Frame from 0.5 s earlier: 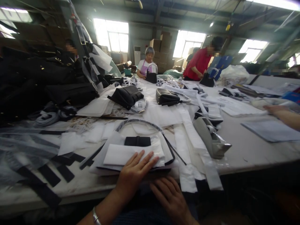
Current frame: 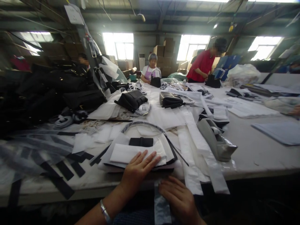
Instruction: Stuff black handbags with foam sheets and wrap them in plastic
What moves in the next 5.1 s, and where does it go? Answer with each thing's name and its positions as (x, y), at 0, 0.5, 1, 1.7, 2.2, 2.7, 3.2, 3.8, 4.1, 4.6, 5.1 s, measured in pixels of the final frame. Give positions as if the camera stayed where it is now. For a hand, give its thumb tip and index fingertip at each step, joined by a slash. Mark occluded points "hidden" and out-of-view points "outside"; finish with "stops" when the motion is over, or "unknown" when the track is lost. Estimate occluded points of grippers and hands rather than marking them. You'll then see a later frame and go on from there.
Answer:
translucent plastic strip: (162, 199) (164, 197) (165, 176) (165, 166) (166, 165) (165, 179) (164, 196) (162, 157) (163, 159) (162, 155) (163, 156)
left hand: (150, 165)/(160, 157) (151, 166)/(161, 159) (154, 168)/(160, 160) (155, 172)/(159, 161) (152, 167)/(160, 161) (148, 168)/(161, 161) (151, 169)/(161, 162) (154, 169)/(158, 163) (152, 167)/(157, 163) (153, 164)/(158, 161) (156, 164)/(160, 157)
right hand: (168, 196)/(158, 192) (176, 215)/(164, 206) (167, 168)/(157, 163) (166, 158)/(159, 153) (169, 158)/(162, 154) unknown

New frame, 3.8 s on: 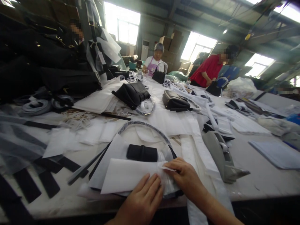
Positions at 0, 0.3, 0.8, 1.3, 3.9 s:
translucent plastic strip: (166, 175) (165, 175) (164, 168) (166, 170) hidden
left hand: (160, 197)/(164, 187) (158, 194)/(162, 187) (159, 190)/(164, 183) (161, 186)/(165, 176) unknown
right hand: (166, 167)/(162, 170) (163, 169)/(166, 173) (163, 164)/(164, 157) (161, 153)/(162, 150) (242, 196)/(231, 192)

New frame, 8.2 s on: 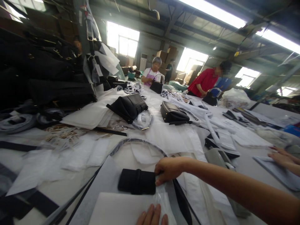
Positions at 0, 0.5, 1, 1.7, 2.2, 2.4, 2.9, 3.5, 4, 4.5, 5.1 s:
black handbag with white foam sheets: hidden (127, 207) (130, 208) (132, 209) (131, 208) (130, 210) (131, 209) (138, 206) (138, 201) stops
translucent plastic strip: (163, 197) (162, 203) (166, 210) (166, 210) (164, 209) (167, 210) (164, 209) (167, 200) (167, 194) stops
right hand: (158, 184)/(158, 181) (160, 205)/(153, 186) (155, 178)/(152, 176) (155, 193)/(154, 181) (154, 191)/(155, 180) (169, 203)/(159, 187) outside (188, 220)/(172, 205) (170, 179)/(169, 182) (170, 183)/(171, 185) (177, 183)/(175, 183)

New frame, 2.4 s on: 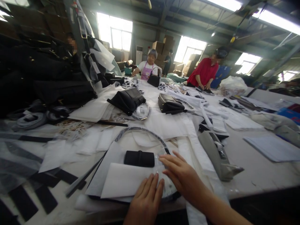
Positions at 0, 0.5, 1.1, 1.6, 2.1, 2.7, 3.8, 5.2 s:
black handbag with white foam sheets: (135, 177) (135, 176) (140, 173) (141, 172) (140, 171) (141, 170) (143, 175) hidden
translucent plastic strip: (163, 175) (161, 176) (164, 169) (164, 167) (164, 168) (164, 167) (166, 171) hidden
left hand: (159, 197)/(163, 181) (153, 201)/(161, 187) (119, 198)/(134, 185) (116, 196)/(135, 183) (116, 197)/(134, 183) (116, 198)/(132, 182) (115, 195)/(130, 184) unknown
right hand: (165, 171)/(157, 161) (172, 201)/(161, 187) (180, 182)/(167, 171) (167, 156)/(166, 159) (167, 159)/(168, 161) (172, 158)/(170, 159) (142, 192)/(133, 178) (142, 210)/(138, 188)

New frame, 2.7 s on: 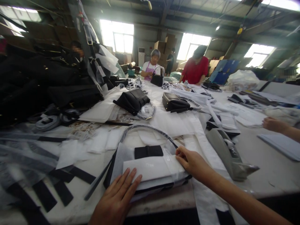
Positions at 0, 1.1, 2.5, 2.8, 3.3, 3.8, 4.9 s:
black handbag with white foam sheets: (148, 167) (151, 172) hidden hidden (146, 156) (145, 153) (138, 149)
translucent plastic strip: (172, 165) (173, 169) hidden hidden (164, 144) (163, 140) (156, 130)
translucent plastic strip: (212, 156) (212, 156) (212, 156) (212, 156) (223, 167) (199, 156) (143, 189)
right hand: (179, 156)/(177, 157) (150, 188)/(141, 175) (151, 205)/(146, 184) (229, 180)/(232, 171) (235, 154)/(232, 155) (211, 162)/(205, 153) (156, 156)/(154, 157)

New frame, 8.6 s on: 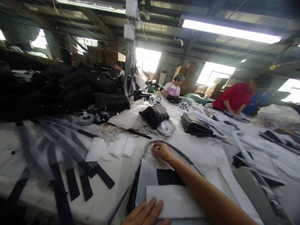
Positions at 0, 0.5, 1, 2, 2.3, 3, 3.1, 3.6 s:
black handbag with white foam sheets: hidden hidden (176, 204) (182, 206) (182, 206) (174, 205) (175, 205) (179, 201)
translucent plastic strip: hidden hidden hidden (212, 207) (211, 206) (209, 203) (209, 202) (208, 200)
translucent plastic strip: (151, 161) (151, 163) (154, 167) (164, 212) (164, 212) (161, 207) (160, 205) (165, 223)
right hand: (152, 147)/(153, 146) (150, 144)/(149, 143) (148, 151)/(146, 140) outside outside (156, 174)/(156, 180) (152, 173)/(153, 180) outside

